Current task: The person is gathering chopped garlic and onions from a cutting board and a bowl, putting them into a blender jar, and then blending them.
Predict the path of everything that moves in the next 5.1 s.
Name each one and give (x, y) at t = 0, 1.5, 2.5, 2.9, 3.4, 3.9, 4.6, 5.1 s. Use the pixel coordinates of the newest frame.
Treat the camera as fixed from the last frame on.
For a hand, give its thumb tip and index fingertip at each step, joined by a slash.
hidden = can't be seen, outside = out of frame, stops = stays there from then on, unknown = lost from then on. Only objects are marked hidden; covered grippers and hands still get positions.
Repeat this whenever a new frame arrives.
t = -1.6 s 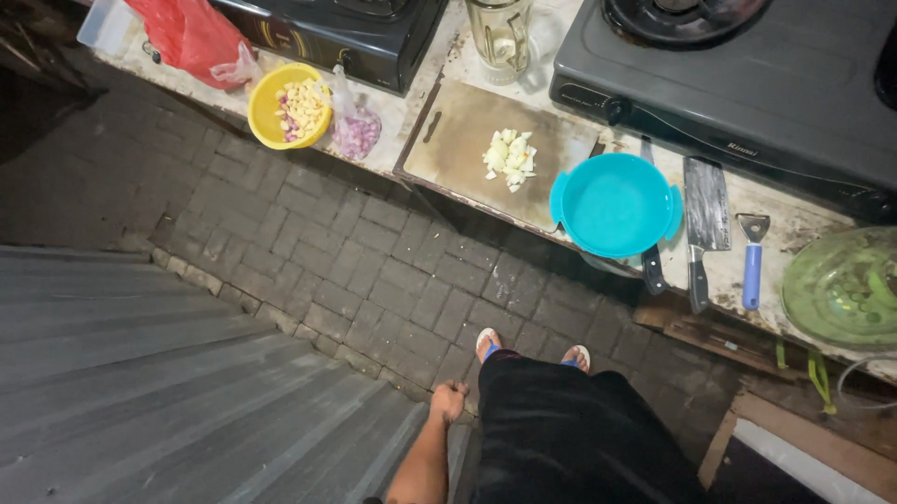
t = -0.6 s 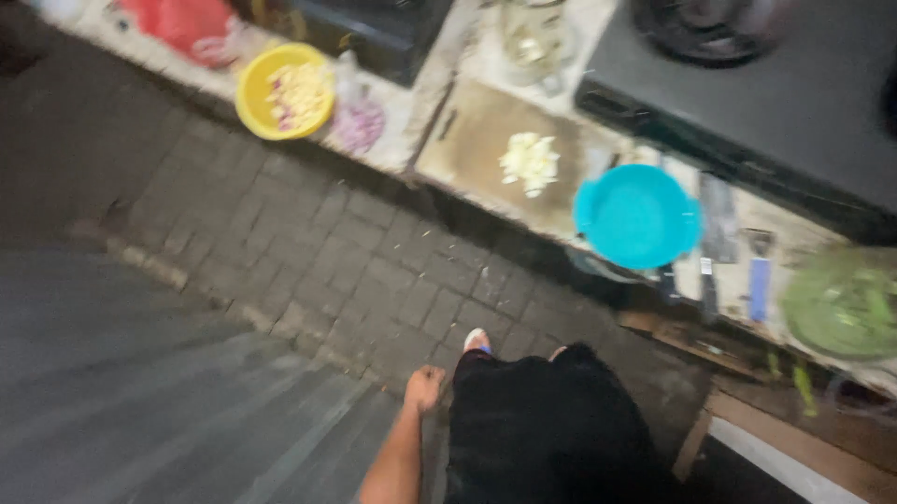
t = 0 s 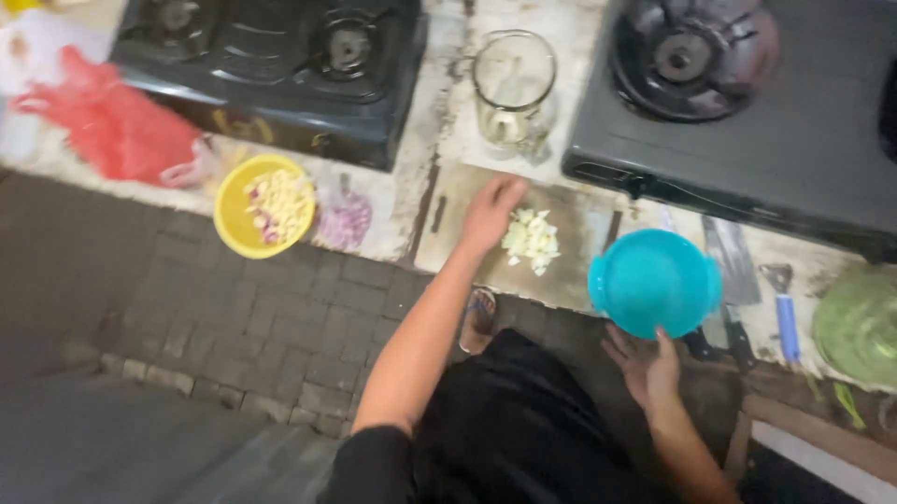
pile of chopped white onion: (531, 238) (531, 238) (540, 236) (527, 238) (525, 227) (522, 220) (494, 46) (479, 34)
left hand: (526, 183)/(518, 179) (507, 267)/(520, 207) (534, 265)/(546, 206) (522, 258)/(537, 209) (530, 235)/(526, 210) (523, 199)/(522, 199) (508, 17)/(500, 21) outside/(488, 7)
right hand: (661, 324)/(645, 329) (654, 328)/(666, 310) (590, 295)/(607, 281) (513, 246)/(544, 208) (533, 219)/(533, 208) (544, 221)/(540, 217) (539, 29)/(524, 33) (528, 8)/(505, 11)

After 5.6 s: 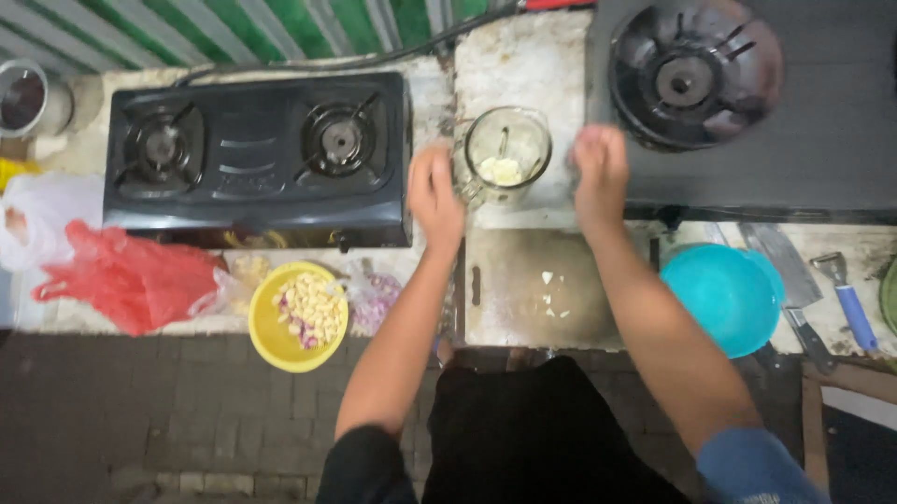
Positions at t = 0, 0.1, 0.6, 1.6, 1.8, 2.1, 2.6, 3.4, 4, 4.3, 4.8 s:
glass blender jar: (506, 154) (506, 154) (505, 155) (526, 285) stops
pile of chopped white onion: (500, 171) (500, 171) (504, 171) (516, 285) stops
few small white onion bits: (552, 295) (552, 295) (549, 305) (589, 298) (630, 282) hidden hidden hidden hidden hidden hidden
left hand: (435, 160)/(450, 152) (475, 218)/(476, 212) (484, 166)/(472, 187) (443, 282)/(465, 280) (482, 340)/(485, 348) (569, 323)/(577, 309) (558, 318)/(560, 314) (598, 329)/(602, 317) (509, 325)/(518, 319) (293, 352)/(288, 339) (276, 359)/(264, 342)
right hand: (581, 142)/(584, 139) (563, 215)/(564, 203) (537, 316)/(539, 289) (593, 297)/(589, 286) (646, 271)/(632, 266) (546, 302)/(525, 289) (571, 321)/(568, 298) (584, 320)/(583, 303) (580, 290)/(583, 274) (293, 375)/(274, 343) (297, 348)/(279, 325)

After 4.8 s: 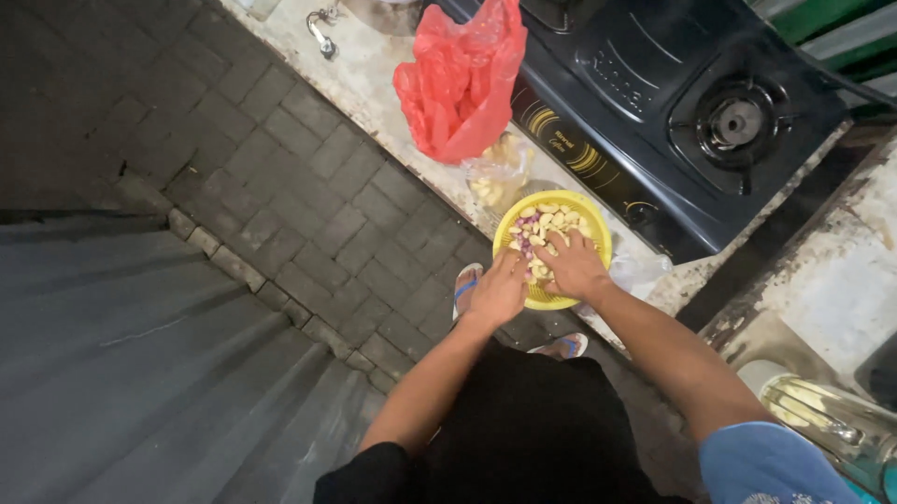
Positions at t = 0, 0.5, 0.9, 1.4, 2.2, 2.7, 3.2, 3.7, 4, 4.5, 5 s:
handful of peeled garlic cloves: hidden (539, 258) (547, 249) (671, 307) (844, 419) (807, 411) stops
left hand: (524, 285)/(527, 261) (533, 284)/(529, 247) (571, 268)/(555, 227) (798, 344)/(813, 325) outside (737, 355)/(755, 340) (547, 276)/(525, 237) (526, 258)/(525, 236) (536, 281)/(529, 247) (551, 274)/(549, 235) (554, 234)/(542, 235)
right hand: (541, 286)/(534, 248) (542, 274)/(537, 259) (553, 237)/(554, 221) (747, 328)/(753, 304) outside (876, 476)/(870, 467) (551, 281)/(554, 246) (570, 262)/(573, 257) (557, 286)/(554, 257) (545, 287)/(569, 254) (581, 241)/(566, 249)

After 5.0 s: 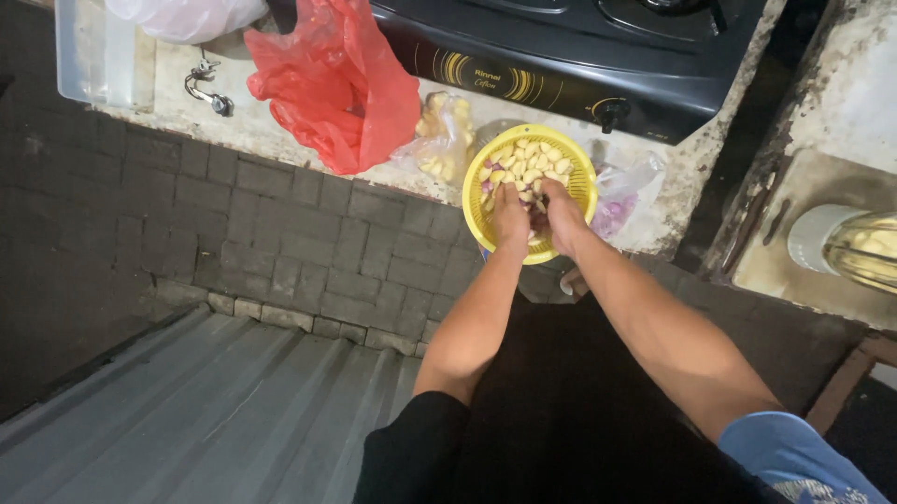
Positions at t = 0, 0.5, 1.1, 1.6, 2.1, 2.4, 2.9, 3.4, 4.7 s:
handful of mixed garlic and shallots: (534, 210) (524, 207) (524, 208) (524, 207) (548, 216) (752, 256) outside outside (896, 245)
left hand: (511, 181)/(506, 183) (508, 188)/(509, 190) (508, 173)/(515, 179) (522, 195)/(526, 190) (598, 207)/(609, 221) outside outside outside (524, 227)/(521, 218)
right hand: (542, 176)/(536, 187) (534, 180)/(538, 179) (534, 187)/(526, 185) (563, 177)/(550, 173) (697, 200)/(676, 191) outside outside outside (645, 287)/(640, 274)

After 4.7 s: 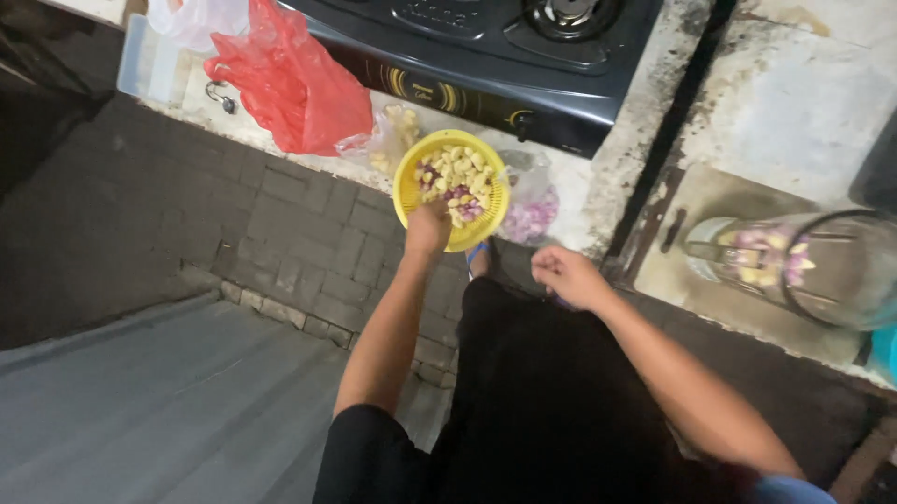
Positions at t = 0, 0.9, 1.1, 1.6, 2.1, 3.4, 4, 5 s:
clear plastic bag of shallots: (528, 210) (546, 183) (557, 183) (568, 183) (571, 186) (561, 184) (554, 181) (548, 181)
handful of purple shallots: hidden hidden hidden hidden hidden hidden (547, 200) (613, 263)
left hand: (448, 216)/(450, 209) (463, 206)/(470, 193) (466, 205)/(472, 190) (540, 164)/(539, 157) (535, 174)/(535, 172) (502, 181)/(505, 183) (499, 167)/(506, 166) (506, 175)/(503, 144)
right hand: (535, 272)/(535, 262) (582, 200)/(578, 201) (582, 222)/(578, 219) (591, 236)/(594, 241) (596, 243)/(592, 240) (527, 195)/(535, 200) (538, 189)/(544, 184) (627, 220)/(633, 210)

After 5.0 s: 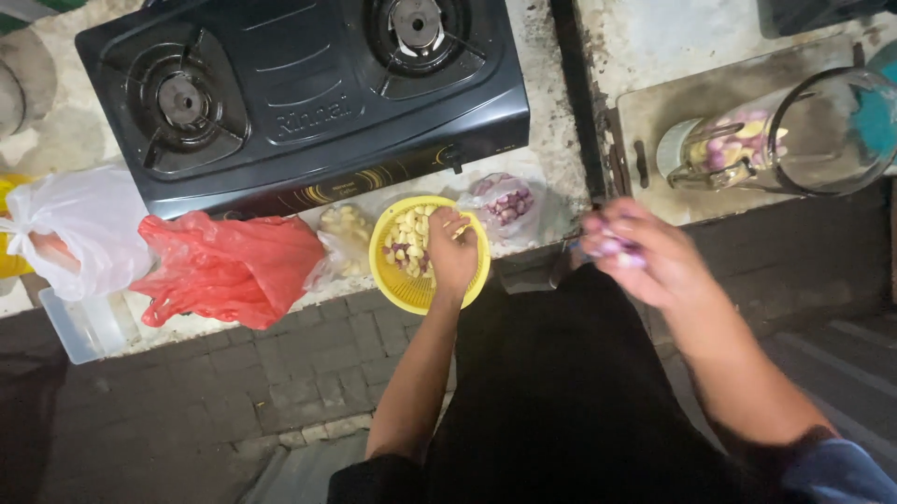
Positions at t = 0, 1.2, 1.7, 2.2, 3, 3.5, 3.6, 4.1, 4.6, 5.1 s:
clear plastic bag of shallots: (505, 204) (502, 209) (498, 205) (525, 214) (523, 207) (523, 207) (523, 207) (511, 207) (287, 113) (442, 191)
handful of purple shallots: (614, 248) (826, 116) (758, 144) stops
left hand: (470, 234)/(449, 209) (488, 225)/(473, 240) (478, 238)/(466, 233) (556, 265)/(551, 267) outside (575, 268)/(527, 237) (582, 264)/(540, 208) (484, 196)/(479, 181) (269, 113)/(263, 111) (421, 186)/(418, 166)
right hand: (612, 227)/(611, 217) (895, 133)/(860, 108) outside outside (888, 167)/(882, 161) (781, 258)/(765, 246) (752, 282)/(730, 268) (673, 293)/(659, 277) (671, 289)/(662, 276) (690, 265)/(688, 254)

